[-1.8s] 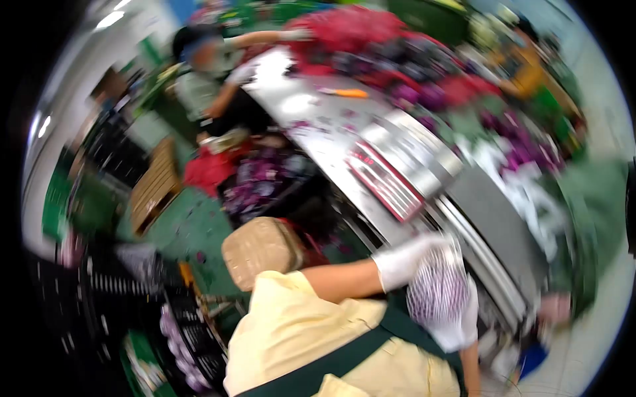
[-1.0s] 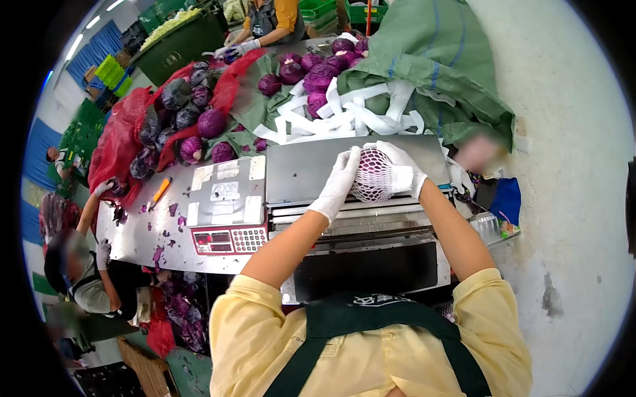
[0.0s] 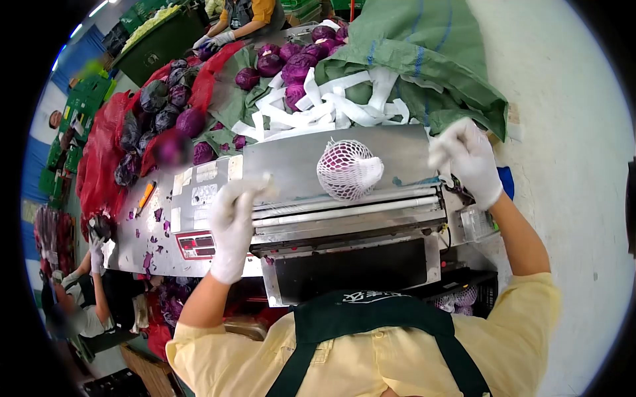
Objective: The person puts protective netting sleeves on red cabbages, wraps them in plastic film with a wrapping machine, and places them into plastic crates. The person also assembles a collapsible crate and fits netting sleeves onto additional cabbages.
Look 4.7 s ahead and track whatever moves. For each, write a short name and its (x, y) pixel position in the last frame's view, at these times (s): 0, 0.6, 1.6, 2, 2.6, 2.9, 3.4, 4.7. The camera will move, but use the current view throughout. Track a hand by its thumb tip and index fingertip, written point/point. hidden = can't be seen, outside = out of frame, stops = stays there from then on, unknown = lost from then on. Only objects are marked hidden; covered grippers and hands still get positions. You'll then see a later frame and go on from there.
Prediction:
red cabbage in white netting: (347, 170) (369, 257) (379, 300) (385, 292) (336, 343) (367, 344) (453, 352) hidden
sheet of clear plastic film: (348, 184) (340, 249) (367, 303) (385, 292) (336, 343) (368, 344) (453, 352) hidden
left hand: (260, 198)/(259, 183) (356, 237)/(372, 257) (308, 303)/(316, 308) (387, 305)/(388, 298) (302, 292)/(347, 284) (344, 303)/(369, 310) (426, 333)/(424, 328) (172, 147)/(154, 152)
right hand: (444, 139)/(441, 142) (394, 275)/(377, 259) (431, 287)/(428, 293) (406, 302)/(402, 301) (353, 284)/(348, 285) (384, 343)/(392, 315) (469, 356)/(460, 343) (444, 266)/(439, 257)

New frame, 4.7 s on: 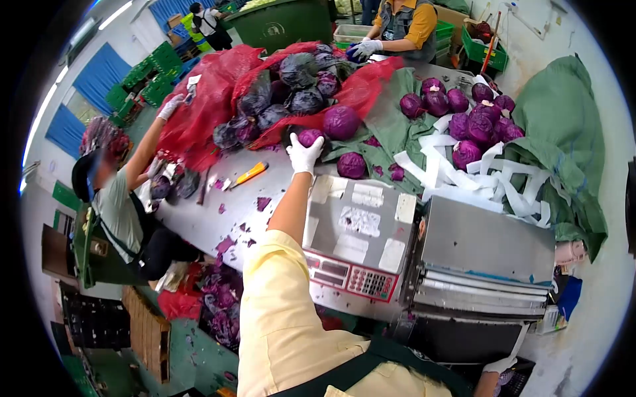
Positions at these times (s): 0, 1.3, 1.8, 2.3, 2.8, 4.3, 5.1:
red cabbage: (310, 140) (372, 234) (354, 234) stops
white foam netting sleeve: hidden hidden (539, 188) (557, 193) (563, 249) (557, 383) (496, 331)
small blue and white boxes: hidden hidden hidden (263, 248) (263, 237) (576, 278) (566, 271)
left hand: (322, 141)/(291, 134) (378, 238)/(371, 202) (353, 323)/(333, 307) (271, 284)/(259, 280) (276, 249)/(266, 249) (586, 284)/(586, 272) (494, 314)/(496, 300)
right hand: (518, 350)/(515, 341) (560, 278)/(559, 272) (510, 188)/(515, 191) (560, 210)/(560, 202) (564, 263)/(569, 254) (553, 388)/(554, 387) (503, 341)/(503, 338)

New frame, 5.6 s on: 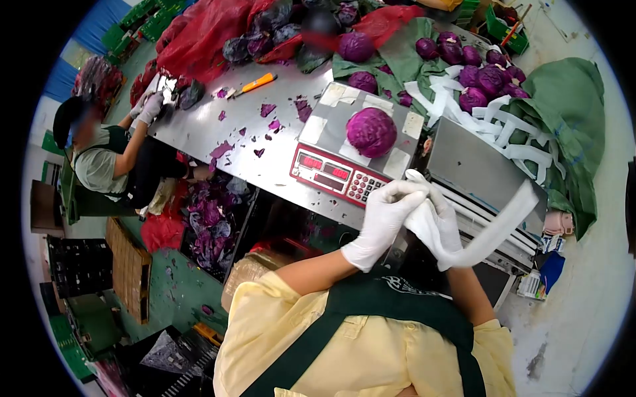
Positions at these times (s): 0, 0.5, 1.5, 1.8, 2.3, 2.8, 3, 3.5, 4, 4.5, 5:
red cabbage: (371, 132) (371, 132) (368, 152) (383, 236) (510, 304) (519, 195) (514, 201) (531, 208) (531, 208) (517, 254) (490, 288)
white foam netting sleeve: (452, 248) (427, 247) (368, 144) (386, 235) (512, 299) (518, 196) (515, 202) (533, 210) (533, 210) (518, 254) (491, 288)
sheet of clear plastic film: hidden hidden hidden hidden hidden hidden hidden (507, 238) (557, 229) (519, 251) (489, 285)
left hand: (419, 194)/(420, 188) (405, 181)/(404, 170) (345, 140)/(352, 136) (357, 182)/(397, 197) (511, 269)/(506, 240) (535, 174)/(525, 177) (528, 171)/(514, 180) (468, 212)/(489, 209) (534, 205)/(539, 195) (531, 234)/(520, 241) (458, 289)/(455, 287)
right hand: (424, 193)/(413, 180) (408, 185)/(406, 185) (397, 120)/(389, 127) (443, 211)/(432, 230) (534, 280)/(519, 266) (537, 181)/(526, 174) (532, 189)/(521, 185) (536, 258)/(537, 243) (577, 241)/(579, 238) (521, 272)/(518, 248) (504, 308)/(498, 298)

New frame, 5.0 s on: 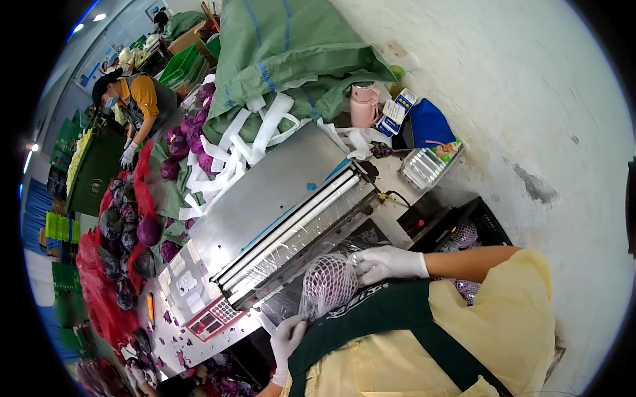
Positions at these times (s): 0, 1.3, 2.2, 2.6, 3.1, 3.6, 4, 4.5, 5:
red cabbage in white netting: hidden (442, 276) (442, 276) (442, 276) (434, 270) (449, 336) outside outside outside
red cabbage: (330, 282) (378, 335) (444, 327) (494, 313) (479, 311) outside hidden outside outside
white foam netting sleeve: (330, 282) (378, 335) (444, 327) (494, 313) (479, 311) outside hidden outside outside
black plastic crate: (465, 248) (465, 248) (465, 248) (465, 248) (481, 293) (473, 393) hidden hidden outside
sheet of clear plastic film: hidden (442, 276) (442, 276) (442, 276) (434, 270) (449, 336) outside outside outside
sheet of clear plastic film: (326, 282) (367, 332) (429, 320) (487, 310) (476, 308) outside outside outside outside
left hand: (299, 321)/(303, 317) (361, 295)/(372, 300) (448, 305)/(441, 305) (456, 264)/(452, 258) (455, 231)/(448, 232) (503, 296)/(491, 300) unknown
right hand: (365, 277)/(355, 273) (372, 291)/(387, 289) (474, 319)/(462, 312) (497, 314)/(502, 310) (503, 326)/(502, 325) outside unknown

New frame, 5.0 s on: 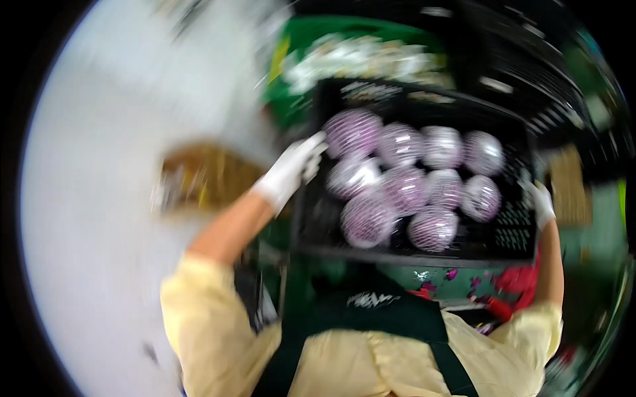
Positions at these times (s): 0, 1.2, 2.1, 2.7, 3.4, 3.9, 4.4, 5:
red cabbage in white netting: (368, 218) (385, 171) hidden hidden hidden hidden hidden hidden
red cabbage: (480, 198) (485, 184) hidden hidden hidden hidden hidden hidden
white foam netting sleeve: (480, 198) (485, 184) hidden hidden hidden hidden hidden hidden
black plastic crate: (417, 174) (439, 152) hidden hidden hidden hidden hidden hidden
black collapsible crate: hidden hidden (310, 191) (302, 190) (310, 193) (306, 190) (284, 186) (282, 187)
sheet of clear plastic film: (368, 218) (385, 171) hidden hidden hidden hidden hidden hidden
sheet of clear plastic film: (480, 198) (485, 184) hidden hidden hidden hidden hidden hidden

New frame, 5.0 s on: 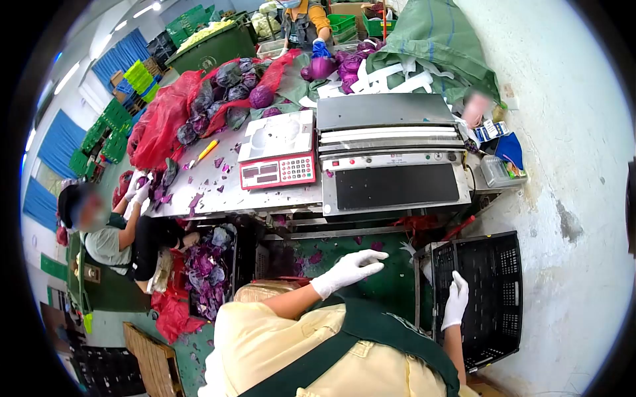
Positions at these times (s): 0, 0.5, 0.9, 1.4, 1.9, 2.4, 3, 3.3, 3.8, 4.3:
green woven sack with blue stripes: (437, 45) (437, 45) (437, 45) (439, 35) (449, 50) (443, 55) (445, 68) (443, 48) (442, 43) (434, 46)
bunch of white foam netting sleeves: hidden hidden hidden hidden hidden hidden hidden (424, 66) (398, 70) (356, 72)
left hand: (379, 266)/(383, 256) (287, 167)/(294, 164) (299, 111)/(305, 108) (427, 53)/(413, 27) (410, 28)/(409, 25) (405, 35)/(403, 32) (428, 84)/(439, 76) (420, 37)/(411, 21) (416, 31)/(401, 18) (401, 42)/(398, 46)
right hand: (454, 285)/(456, 275) (452, 173)/(451, 164) (452, 82)/(449, 78) (443, 41)/(444, 37) (437, 47)/(434, 45) (454, 76)/(455, 76) (444, 69)/(443, 72) (415, 68)/(411, 73) (376, 70)/(370, 74) (353, 85)/(349, 83)

